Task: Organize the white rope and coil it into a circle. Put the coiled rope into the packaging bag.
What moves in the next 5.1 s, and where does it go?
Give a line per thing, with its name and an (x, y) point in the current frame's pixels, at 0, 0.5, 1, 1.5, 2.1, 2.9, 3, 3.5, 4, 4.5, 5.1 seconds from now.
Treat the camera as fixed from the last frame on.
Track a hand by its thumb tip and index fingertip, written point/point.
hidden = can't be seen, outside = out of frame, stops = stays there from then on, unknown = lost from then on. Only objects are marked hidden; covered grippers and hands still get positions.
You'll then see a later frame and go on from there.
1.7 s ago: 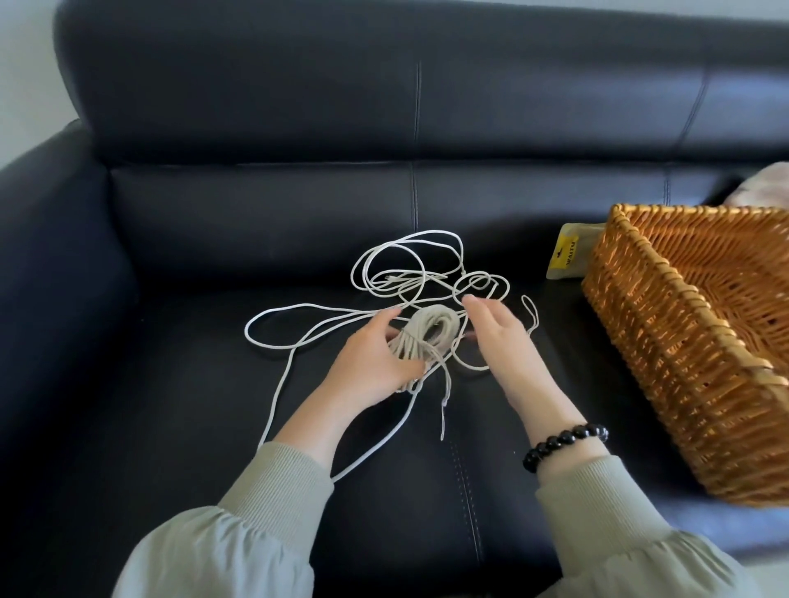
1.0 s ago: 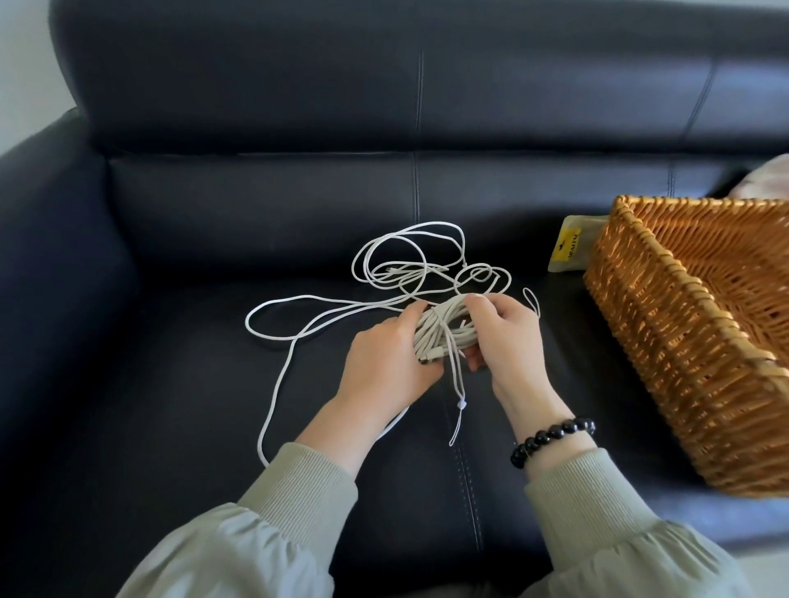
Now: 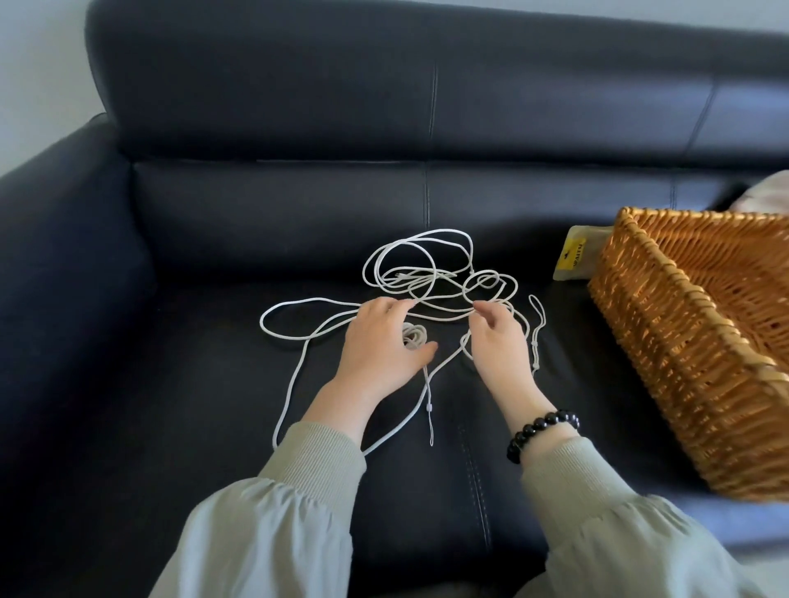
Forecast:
coiled white rope bundle: (409, 343) (390, 340) (390, 340) (390, 340) (390, 340) (390, 340) (390, 340) hidden hidden hidden hidden
yellow translucent packaging bag: (582, 253) (582, 253) (582, 253) (597, 234) (585, 243) (467, 220) (439, 222) (370, 344) (384, 339) (393, 323) (403, 313)
left hand: (435, 337)/(413, 293) (485, 276)/(477, 247) (519, 278)/(506, 241) (509, 288)/(498, 250) (506, 289)/(495, 251) (436, 297)/(429, 255) (415, 302)/(427, 274) (369, 350)/(384, 325) (390, 348)/(401, 355) (451, 358)/(420, 345) (417, 333)/(403, 355)
right hand: (479, 312)/(475, 298) (543, 263)/(544, 256) (549, 269)/(553, 258) (561, 246)/(568, 237) (552, 241)/(548, 235) (538, 230)/(532, 230) (522, 257)/(516, 255) (423, 382)/(412, 379) (448, 342)/(440, 346) (442, 335)/(438, 340) (433, 340)/(441, 348)

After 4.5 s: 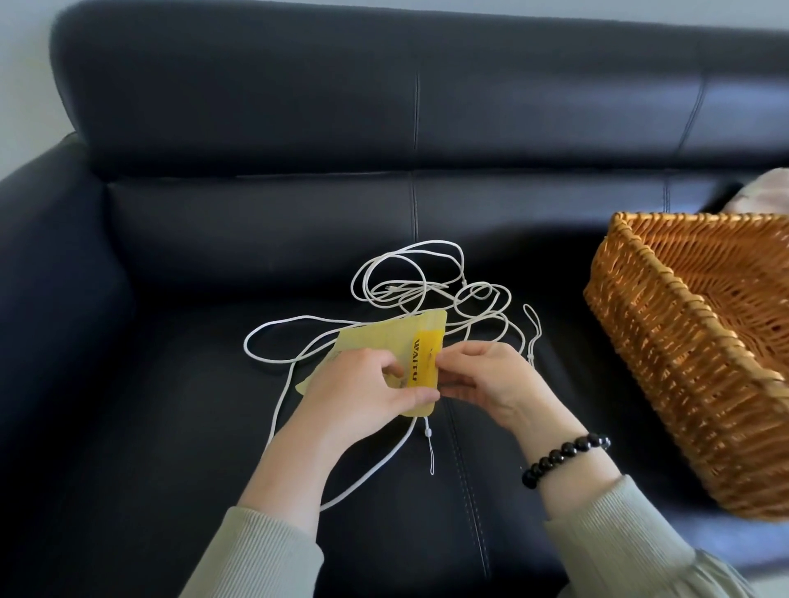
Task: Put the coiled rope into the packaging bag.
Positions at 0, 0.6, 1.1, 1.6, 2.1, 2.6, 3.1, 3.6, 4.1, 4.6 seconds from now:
yellow translucent packaging bag: (376, 351) (386, 340) (393, 311) (409, 320) (420, 330) (421, 368) (409, 368) (400, 383) (405, 367) (341, 315)
left hand: (440, 385)/(407, 369) (404, 357)/(389, 383) (405, 369)/(393, 369) (407, 369)/(404, 377) (409, 347)/(395, 363) (439, 433)/(418, 295) (441, 420)/(413, 307) (465, 443)/(432, 302) (455, 414)/(438, 304) (391, 348)/(360, 277)
right hand: (430, 358)/(426, 363) (422, 363)/(430, 373) (432, 345)/(438, 329) (433, 345)/(433, 352) (436, 359)/(435, 345) (464, 366)/(443, 352) (464, 342)/(448, 340) (452, 353)/(436, 345) (453, 344)/(436, 341) (389, 385)/(400, 330)

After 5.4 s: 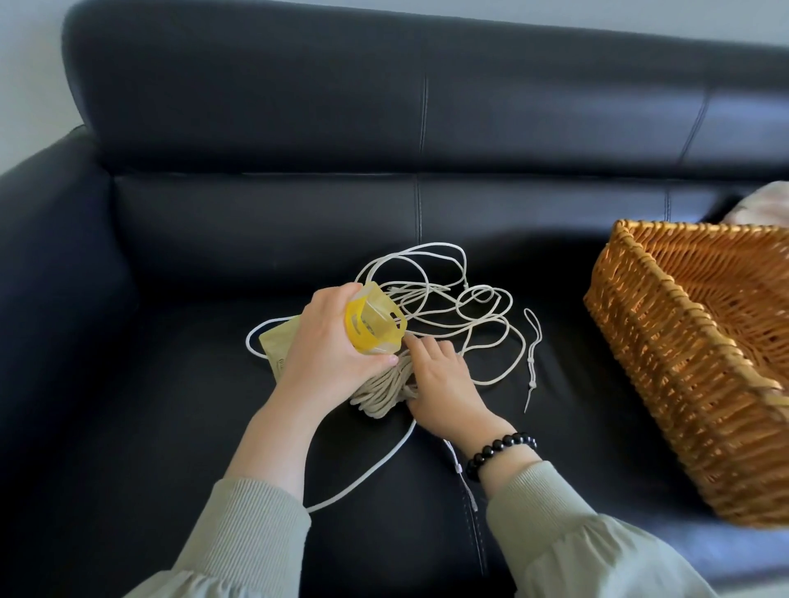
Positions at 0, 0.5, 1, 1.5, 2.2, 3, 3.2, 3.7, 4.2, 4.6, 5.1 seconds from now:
coiled white rope bundle: (390, 383) (450, 306) (471, 339) (467, 345) (454, 349) (445, 346) (442, 340) (441, 354) stops
yellow translucent packaging bag: (343, 333) (327, 342) (361, 357) (369, 364) (372, 382) (364, 378) (357, 374) (348, 371) (358, 367) (359, 371) (379, 379)
left hand: (396, 358)/(366, 285) (395, 366)/(370, 294) (425, 398)/(399, 300) (432, 405)/(411, 302) (442, 405)/(420, 311) (433, 407)/(402, 302) (429, 383)/(400, 295) (431, 374)/(407, 295) (426, 393)/(415, 307) (440, 384)/(410, 283) (448, 378)/(416, 286)
right hand: (411, 393)/(401, 335) (448, 329)/(477, 306) (475, 349)/(478, 312) (473, 360)/(474, 313) (443, 359)/(449, 321) (436, 345)/(447, 315) (434, 345)/(445, 310) (461, 332)/(453, 327) (462, 335)/(455, 327) (469, 334)/(464, 327) (447, 328)/(447, 330)

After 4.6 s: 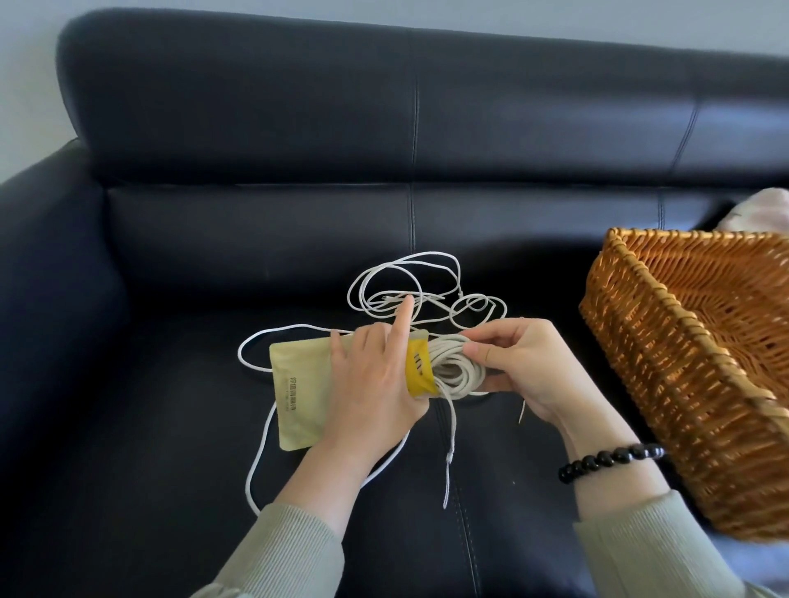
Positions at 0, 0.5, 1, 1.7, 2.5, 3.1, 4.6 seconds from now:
coiled white rope bundle: (436, 366) (432, 370) (407, 377) (413, 366) (409, 382) (406, 391) (403, 355)
yellow translucent packaging bag: (349, 383) (369, 391) (391, 383) (401, 359) (399, 372) (406, 391) (409, 354)
left hand: (431, 396)/(400, 294) (439, 389)/(406, 297) (448, 405)/(418, 303) (447, 381)/(395, 279) (446, 390)/(407, 290) (424, 379)/(386, 327) (392, 346)/(387, 333)
right hand: (460, 346)/(454, 338) (438, 339)/(438, 342) (422, 381)/(426, 353) (457, 391)/(453, 386) (431, 349)/(413, 353) (454, 375)/(445, 381) (502, 307)/(465, 337)

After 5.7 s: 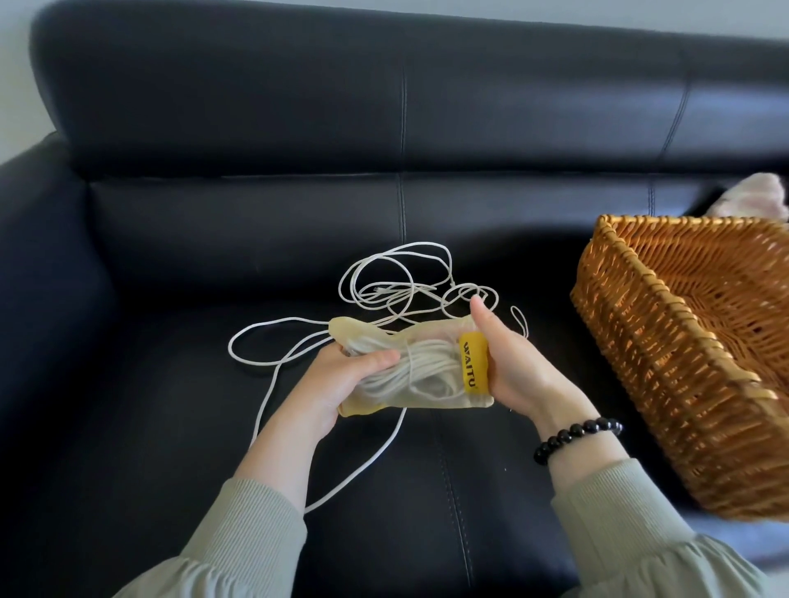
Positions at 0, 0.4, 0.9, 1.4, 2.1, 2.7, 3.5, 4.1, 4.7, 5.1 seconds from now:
coiled white rope bundle: (407, 371) (394, 355) (400, 330) (386, 367) (384, 369) (387, 375) (387, 384) stops
yellow translucent packaging bag: (411, 366) (404, 351) (402, 317) (384, 353) (385, 356) (388, 361) (389, 372) stops
left hand: (403, 355)/(401, 344) (385, 338)/(385, 337) (379, 338)/(376, 322) (363, 324)/(378, 318) (356, 308)/(368, 332) (371, 326)/(376, 325) (391, 347)/(393, 347) (392, 344)/(392, 353) (388, 341)/(389, 349) (385, 340)/(386, 347)
right hand: (467, 299)/(417, 337) (501, 287)/(471, 311) (460, 293)/(453, 302) (407, 319)/(395, 310) (413, 331)/(420, 300) (421, 328)/(435, 334) (405, 340)/(407, 342) (402, 340)/(408, 345) (407, 333)/(411, 334) (414, 336)/(422, 341)

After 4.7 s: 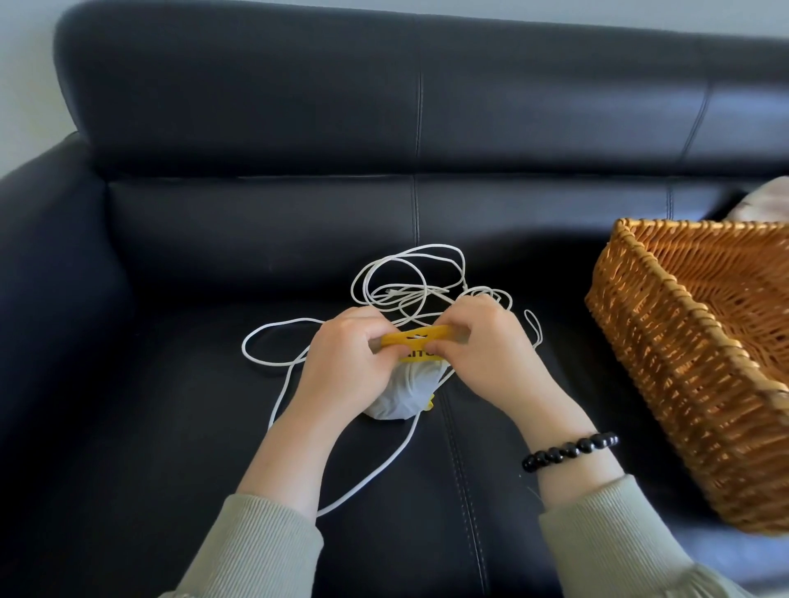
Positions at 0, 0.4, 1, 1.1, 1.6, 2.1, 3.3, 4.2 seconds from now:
coiled white rope bundle: (403, 388) (403, 389) (406, 391) (404, 389) (400, 381) (401, 378) (403, 415) (427, 363)
yellow translucent packaging bag: (406, 375) (405, 375) (408, 379) (405, 376) (403, 369) (404, 363) (402, 400) (422, 360)
left hand: (404, 344)/(405, 352) (401, 343)/(402, 349) (405, 345)/(405, 358) (403, 342)/(402, 351) (387, 333)/(381, 338) (369, 317)/(371, 326) (394, 326)/(398, 335) (400, 327)/(404, 327)
right hand: (423, 336)/(427, 337) (430, 339)/(438, 345) (420, 343)/(423, 352) (413, 339)/(418, 342) (436, 333)/(454, 343) (454, 324)/(459, 336) (425, 332)/(423, 338) (430, 360)/(431, 363)

